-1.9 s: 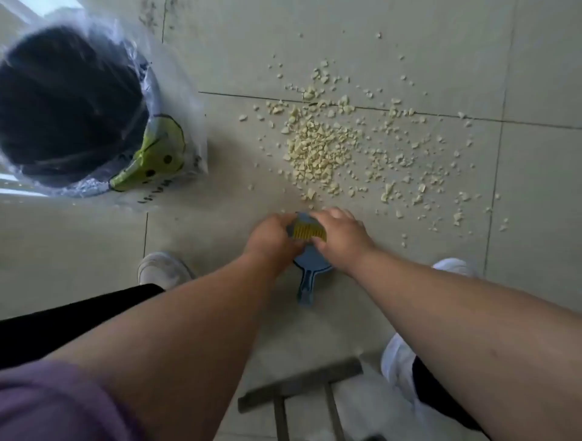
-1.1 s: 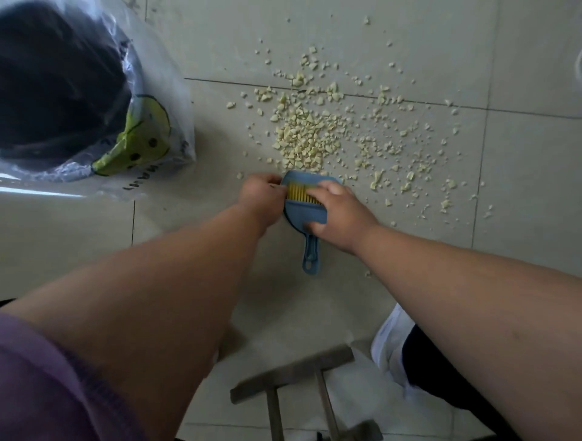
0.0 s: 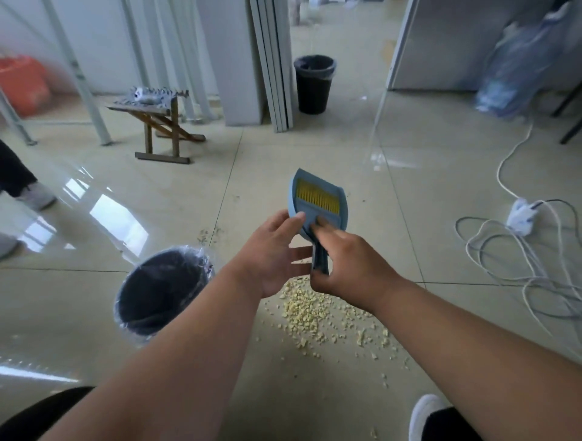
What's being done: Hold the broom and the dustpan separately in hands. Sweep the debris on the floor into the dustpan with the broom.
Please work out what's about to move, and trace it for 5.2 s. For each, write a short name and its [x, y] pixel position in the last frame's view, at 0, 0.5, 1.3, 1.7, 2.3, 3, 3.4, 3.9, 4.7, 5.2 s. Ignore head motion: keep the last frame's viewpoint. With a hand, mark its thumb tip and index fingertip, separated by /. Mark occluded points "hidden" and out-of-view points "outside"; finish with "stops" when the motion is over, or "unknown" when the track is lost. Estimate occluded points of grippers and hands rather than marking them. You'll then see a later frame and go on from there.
small blue dustpan: [317, 204] [293, 205] [305, 206] [293, 223] [307, 251] [377, 275] [399, 301] [397, 323] [379, 323] [355, 319]
blue hand broom with yellow bristles: [318, 209] [294, 211] [309, 213] [304, 224] [324, 256] [419, 277] [487, 331] [502, 372] [436, 340] [412, 323]
pale yellow debris flakes: [314, 311] [314, 311] [314, 311] [314, 311] [314, 311] [314, 311] [314, 311] [314, 311] [330, 296] [333, 290]
left hand: [302, 217]/[312, 220] [284, 219]/[295, 214] [295, 216]/[306, 215] [302, 244]/[298, 228] [320, 281]/[308, 258] [357, 286]/[361, 273] [379, 309]/[376, 296] [379, 324]/[379, 318] [362, 323]/[361, 319] [338, 319]/[340, 316]
right hand: [312, 271]/[306, 234] [300, 281]/[291, 257] [308, 272]/[307, 247] [323, 251]/[314, 241] [335, 266]/[331, 258] [440, 277]/[438, 269] [504, 334]/[506, 331] [513, 368]/[515, 375] [445, 337]/[443, 344] [424, 321]/[418, 321]

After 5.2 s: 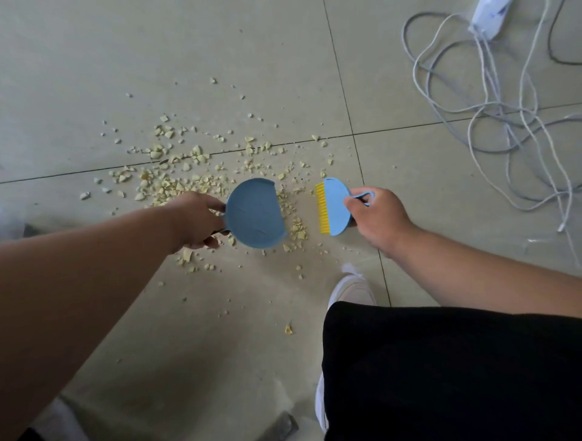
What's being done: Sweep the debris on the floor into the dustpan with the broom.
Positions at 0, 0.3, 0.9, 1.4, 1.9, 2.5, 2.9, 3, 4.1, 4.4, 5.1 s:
small blue dustpan: [255, 214] [283, 197] [290, 178] [238, 187] [210, 182] [212, 172] [198, 178] [191, 182] [185, 161] [169, 169] [145, 164]
blue hand broom with yellow bristles: [333, 206] [423, 178] [401, 171] [323, 168] [305, 141] [329, 122] [268, 152] [258, 158] [255, 106] [210, 140] [267, 79]
pale yellow debris flakes: [205, 189] [205, 189] [205, 189] [205, 221] [201, 222] [206, 214] [201, 220] [200, 223] [195, 208] [193, 210] [191, 205]
left hand: [227, 220]/[232, 213] [258, 203]/[259, 197] [266, 185]/[268, 179] [209, 195]/[216, 189] [181, 195]/[189, 186] [184, 183]/[192, 176] [167, 191]/[178, 181] [160, 196]/[169, 186] [156, 173]/[166, 164] [138, 183]/[149, 176] [118, 186]/[126, 185]
right hand: [349, 201]/[341, 202] [434, 171]/[432, 172] [408, 161]/[409, 174] [326, 156]/[332, 166] [312, 124]/[311, 124] [339, 123]/[338, 128] [276, 146]/[273, 152] [264, 151]/[259, 153] [266, 107]/[270, 114] [223, 139]/[226, 146] [281, 82]/[288, 89]

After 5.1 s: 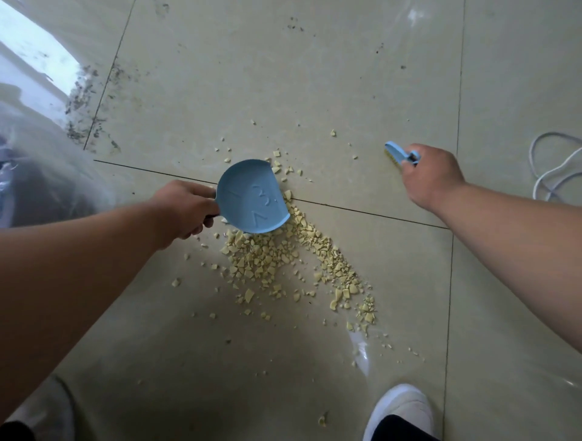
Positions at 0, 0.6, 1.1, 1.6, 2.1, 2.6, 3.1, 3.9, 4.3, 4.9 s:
small blue dustpan: [251, 196] [231, 197] [221, 204] [231, 189] [227, 181] [183, 137] [184, 111] [174, 118] [159, 120] [143, 113]
blue hand broom with yellow bristles: [396, 154] [293, 184] [307, 184] [366, 168] [274, 216] [370, 137] [286, 138] [239, 227] [346, 145] [312, 107]
pale yellow debris flakes: [277, 251] [280, 251] [281, 254] [281, 254] [271, 253] [272, 248] [272, 247] [261, 264] [279, 262] [279, 262]
left hand: [218, 208]/[227, 211] [201, 207]/[210, 210] [190, 214]/[198, 218] [202, 201]/[210, 204] [200, 193]/[201, 202] [164, 154]/[162, 142] [165, 143]/[159, 121] [153, 149]/[145, 126] [146, 158]/[130, 136] [134, 145]/[113, 124]
right hand: [410, 162]/[413, 170] [306, 191]/[300, 189] [323, 191]/[315, 191] [376, 180]/[372, 182] [290, 225]/[284, 227] [383, 147]/[388, 158] [295, 146]/[291, 139] [258, 232]/[244, 223] [357, 136]/[354, 139] [317, 94]/[318, 102]

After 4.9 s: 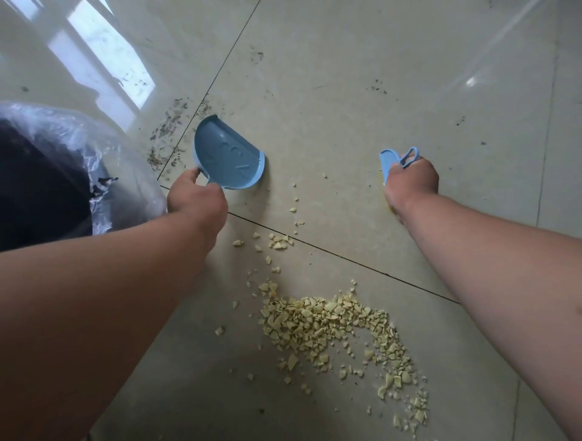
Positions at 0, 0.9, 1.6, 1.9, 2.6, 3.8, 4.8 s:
small blue dustpan: [227, 155] [205, 176] [180, 197] [165, 185] [168, 200] [175, 236] [184, 253]
blue hand broom with yellow bristles: [390, 173] [270, 233] [306, 236] [305, 195] [231, 259] [254, 337] [297, 366]
pale yellow debris flakes: [326, 326] [322, 325] [318, 334] [318, 334] [314, 336] [343, 344] [335, 346]
left hand: [212, 186]/[196, 161] [175, 200]/[173, 180] [143, 229]/[149, 205] [129, 217]/[136, 195] [121, 232]/[136, 208] [127, 270]/[152, 259] [137, 281]/[157, 277]
right hand: [400, 162]/[397, 168] [286, 230]/[278, 231] [318, 231]/[319, 237] [313, 186]/[314, 190] [249, 254]/[237, 253] [267, 332]/[269, 336] [309, 361]/[312, 362]

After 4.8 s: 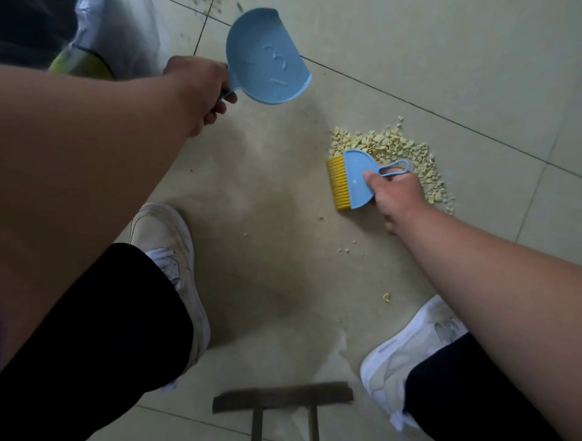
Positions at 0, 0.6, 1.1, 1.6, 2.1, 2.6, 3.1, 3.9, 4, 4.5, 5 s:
small blue dustpan: [266, 57] [260, 61] [281, 71] [297, 81] [312, 97] [320, 99] [324, 93] [329, 101] [335, 96] [379, 119] [385, 149]
blue hand broom with yellow bristles: [353, 180] [267, 236] [314, 214] [352, 223] [374, 258] [392, 251] [405, 240] [439, 205] [454, 206] [546, 267] [493, 247]
pale yellow debris flakes: [389, 156] [383, 161] [383, 161] [381, 162] [386, 163] [385, 162] [381, 162] [382, 162] [389, 166] [389, 166] [418, 178]
left hand: [226, 85]/[241, 85] [219, 85]/[233, 85] [239, 94]/[253, 91] [253, 99]/[267, 93] [275, 108]/[279, 108] [281, 110]/[286, 110] [286, 100]/[289, 101] [294, 104]/[292, 108] [299, 96]/[299, 104] [340, 117]/[341, 120] [350, 139]/[356, 141]
right hand: [365, 173]/[365, 177] [278, 230]/[281, 231] [323, 209]/[328, 212] [363, 213]/[365, 211] [383, 249]/[388, 246] [397, 243]/[396, 239] [413, 231]/[411, 226] [448, 200]/[452, 196] [467, 201]/[473, 201] [574, 263]/[560, 275] [509, 244]/[498, 256]

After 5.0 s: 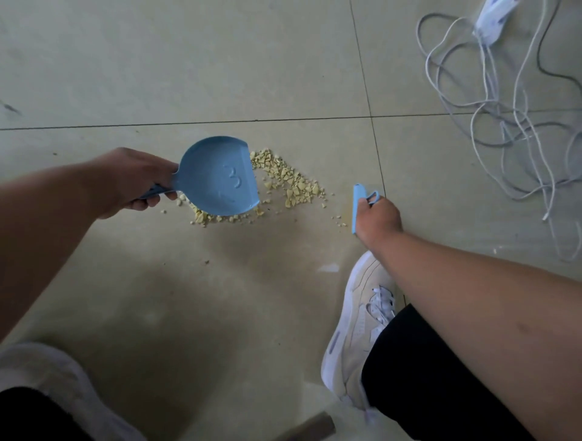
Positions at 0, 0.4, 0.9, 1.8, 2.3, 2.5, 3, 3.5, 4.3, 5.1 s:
small blue dustpan: [216, 176] [211, 176] [194, 177] [134, 188] [123, 210] [111, 204] [93, 191] [92, 187] [81, 202] [73, 191]
blue hand broom with yellow bristles: [358, 208] [317, 196] [363, 209] [329, 146] [246, 168] [250, 149] [215, 136] [210, 125] [162, 179] [186, 188]
pale yellow debris flakes: [266, 184] [260, 183] [238, 184] [238, 184] [216, 189] [214, 189] [213, 189] [214, 192] [206, 203] [210, 200]
left hand: [176, 184]/[184, 183] [169, 184]/[179, 182] [149, 186]/[159, 185] [87, 208]/[98, 201] [74, 227]/[86, 216] [61, 223]/[74, 216] [44, 219]/[62, 213] [49, 216]/[64, 206] [39, 229]/[54, 223] [34, 225]/[51, 219]
right hand: [367, 200]/[366, 214] [331, 189]/[329, 205] [368, 204]/[365, 217] [336, 134]/[338, 146] [253, 160]/[257, 172] [258, 140]/[260, 151] [228, 136]/[233, 145] [224, 126]/[226, 128] [177, 176]/[170, 172] [198, 177]/[195, 186]

